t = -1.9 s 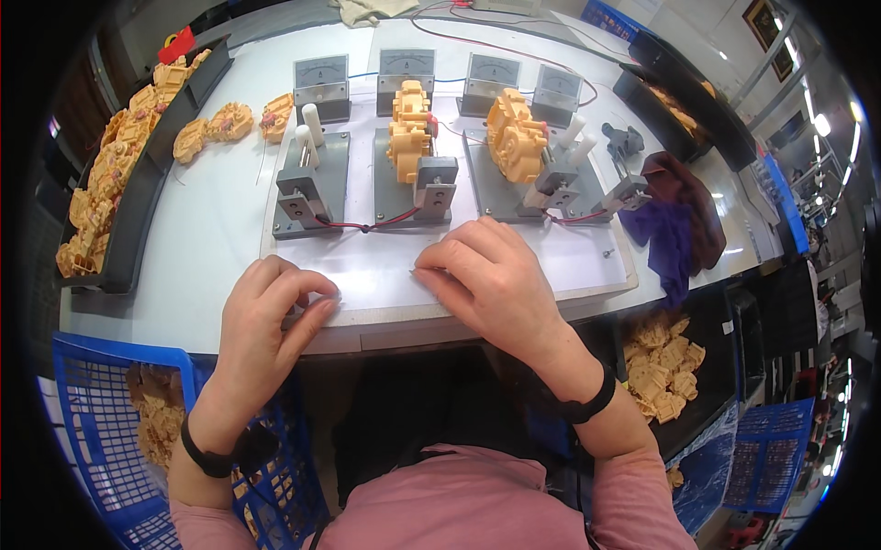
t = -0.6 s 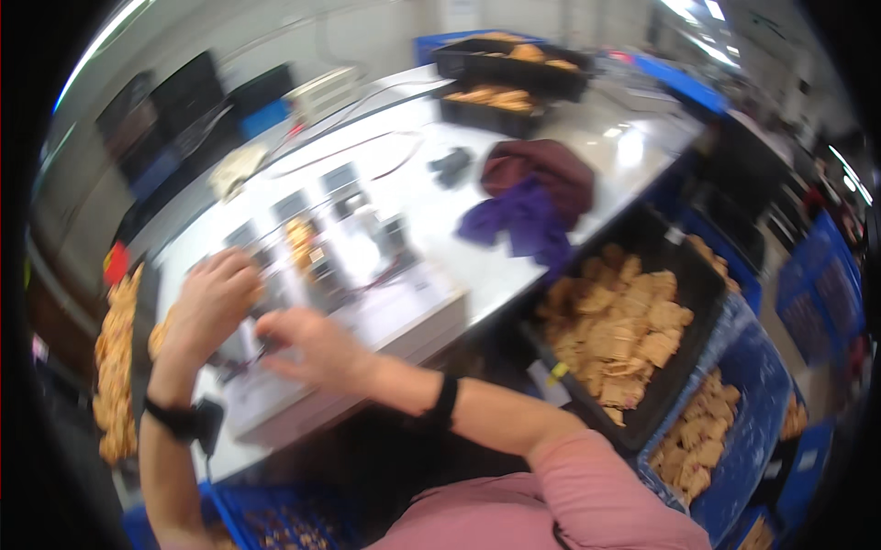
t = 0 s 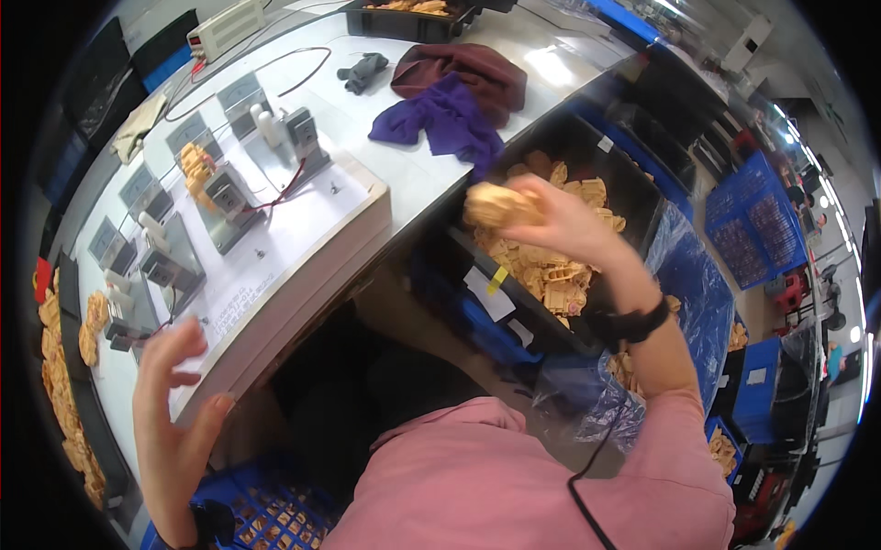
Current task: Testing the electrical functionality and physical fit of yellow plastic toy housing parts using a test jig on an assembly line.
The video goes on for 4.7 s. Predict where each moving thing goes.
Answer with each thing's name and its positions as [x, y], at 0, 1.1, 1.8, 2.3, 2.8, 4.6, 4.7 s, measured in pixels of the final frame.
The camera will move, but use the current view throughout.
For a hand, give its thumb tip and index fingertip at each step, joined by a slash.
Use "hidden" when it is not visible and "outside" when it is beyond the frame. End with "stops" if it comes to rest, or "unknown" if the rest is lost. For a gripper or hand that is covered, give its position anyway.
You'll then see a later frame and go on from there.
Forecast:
left hand: [224, 401]/[188, 327] [214, 421]/[204, 419] [216, 419]/[205, 417] [216, 418]/[206, 416] [217, 417]/[206, 416] [213, 404]/[203, 402] [213, 404]/[204, 402]
right hand: [503, 239]/[506, 198] [277, 262]/[276, 254] [284, 266]/[284, 256] [284, 265]/[277, 253] [283, 265]/[278, 254] stops

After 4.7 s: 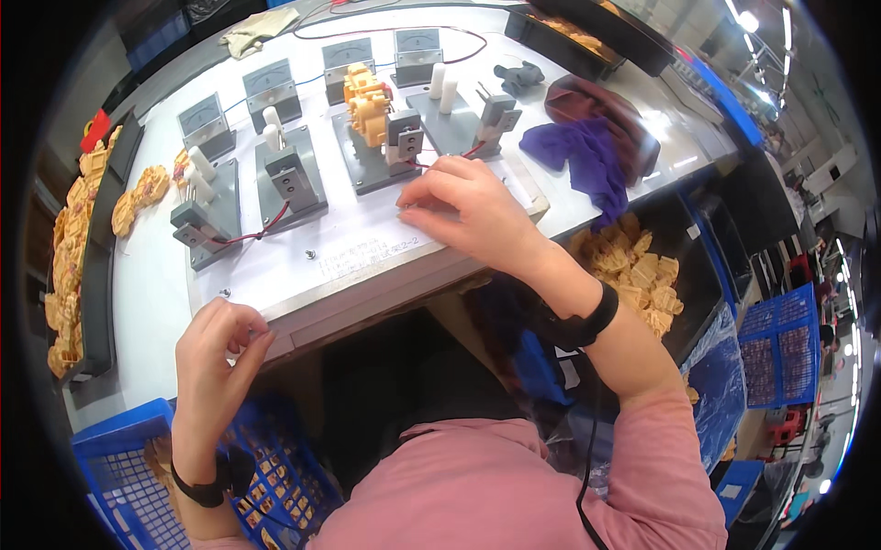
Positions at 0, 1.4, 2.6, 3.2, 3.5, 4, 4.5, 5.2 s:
left hand: [262, 337]/[254, 332] [265, 337]/[257, 332] [261, 339]/[258, 335] [260, 339]/[256, 335] [265, 338]/[258, 332] [264, 335]/[258, 330] [256, 321]/[254, 320] [257, 320]/[258, 320]

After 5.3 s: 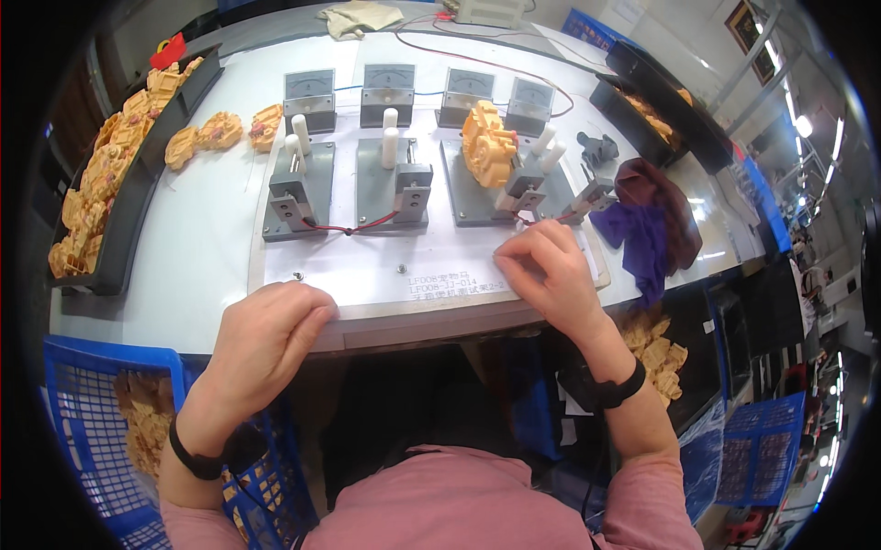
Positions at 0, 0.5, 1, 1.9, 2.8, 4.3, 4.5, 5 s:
left hand: [325, 313]/[324, 310] [327, 313]/[325, 310] [328, 316]/[326, 316] [320, 320]/[321, 319] [317, 322]/[317, 322] [307, 317]/[316, 318] [314, 318]/[316, 320] [314, 315]/[317, 317]

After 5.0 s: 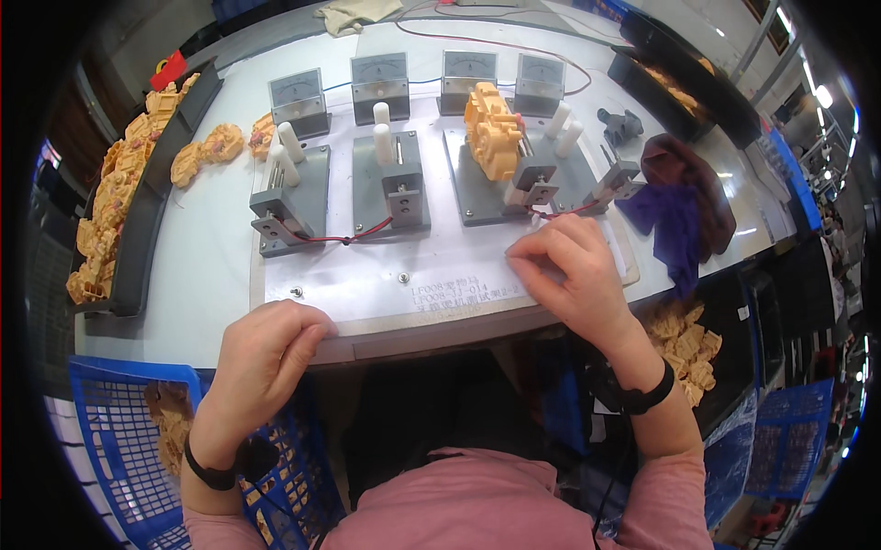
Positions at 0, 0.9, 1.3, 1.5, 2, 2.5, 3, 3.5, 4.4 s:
yellow plastic toy housing: [493, 132] [493, 132] [512, 100] [604, 235] [789, 334] hidden hidden hidden hidden
yellow plastic toy housing: hidden hidden hidden hidden hidden hidden hidden [204, 442] [125, 312]
left hand: [318, 330]/[322, 331] [443, 152]/[499, 112] [464, 104]/[512, 78] [563, 262]/[624, 195] [522, 376]/[600, 310] [121, 306]/[128, 287] [214, 453]/[200, 452] [204, 452]/[195, 443] [104, 287]/[129, 269]
right hand: [520, 260]/[525, 256] [505, 215]/[520, 188] [501, 219]/[539, 158] [562, 273]/[615, 197] [784, 348]/[789, 346] [738, 269]/[735, 255] [659, 240]/[652, 225] [570, 231]/[553, 228] [314, 284]/[295, 230]

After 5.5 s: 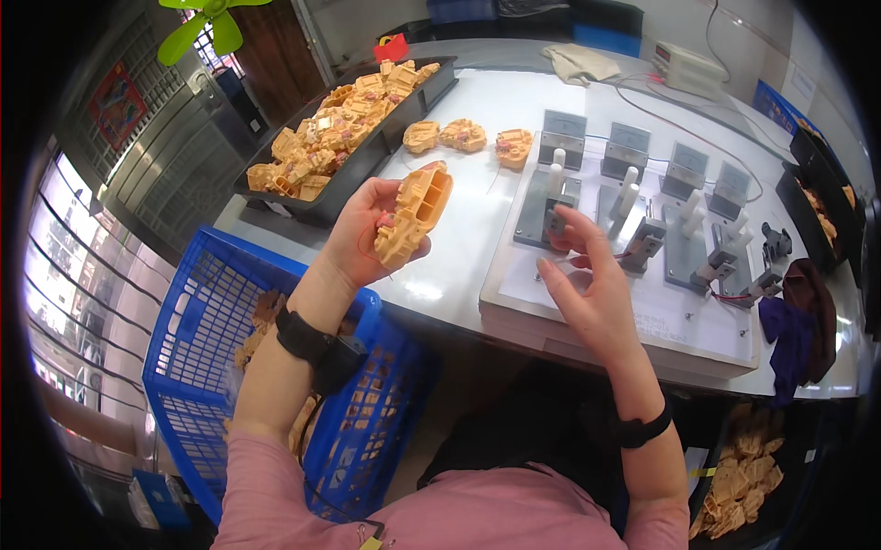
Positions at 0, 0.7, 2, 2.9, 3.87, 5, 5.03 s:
yellow plastic toy housing: [414, 214] [550, 157] [554, 173] [554, 173] [553, 185] [558, 169] [558, 169]
yellow plastic toy housing: hidden hidden hidden [289, 274] [491, 225] [488, 209] [485, 210]
left hand: [395, 181]/[437, 171] [559, 121]/[560, 116] [307, 405]/[303, 392] [267, 253]/[291, 237] [476, 196]/[502, 183] [475, 191]/[494, 162] [473, 198]/[490, 162]
right hand: [546, 267]/[559, 215] [541, 276]/[552, 228] [539, 273]/[544, 271] [549, 264]/[547, 259] [550, 168]/[561, 166] [662, 291]/[664, 279] [656, 299]/[659, 284]

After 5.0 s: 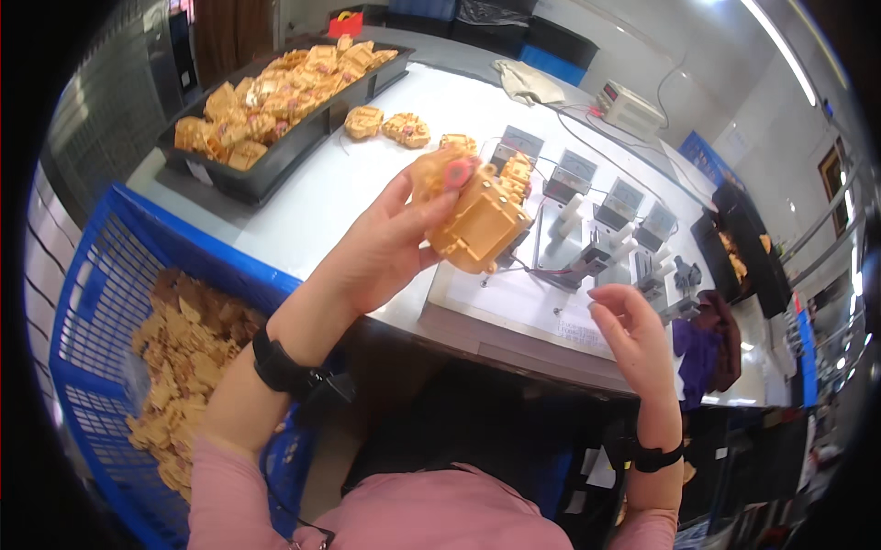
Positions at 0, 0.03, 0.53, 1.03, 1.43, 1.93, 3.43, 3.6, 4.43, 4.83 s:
yellow plastic toy housing: [471, 213] [469, 214] [515, 182] [555, 159] [560, 157] [575, 163] [593, 222] stops
left hand: [456, 192]/[459, 165] [455, 199]/[456, 164] [477, 168]/[481, 158] [535, 120]/[532, 128] [545, 115]/[536, 130] [584, 146]/[562, 130] [403, 164]/[412, 119] [184, 234]/[194, 237] [252, 402]/[245, 389] [221, 394]/[215, 379]
right hand: [596, 306]/[596, 296] [588, 313]/[590, 300] [566, 288]/[585, 263] [571, 285]/[578, 253] [572, 291]/[581, 255] [571, 291]/[574, 264] [587, 291]/[594, 275] [585, 290]/[588, 280] [573, 295]/[573, 286] [567, 298]/[566, 292]

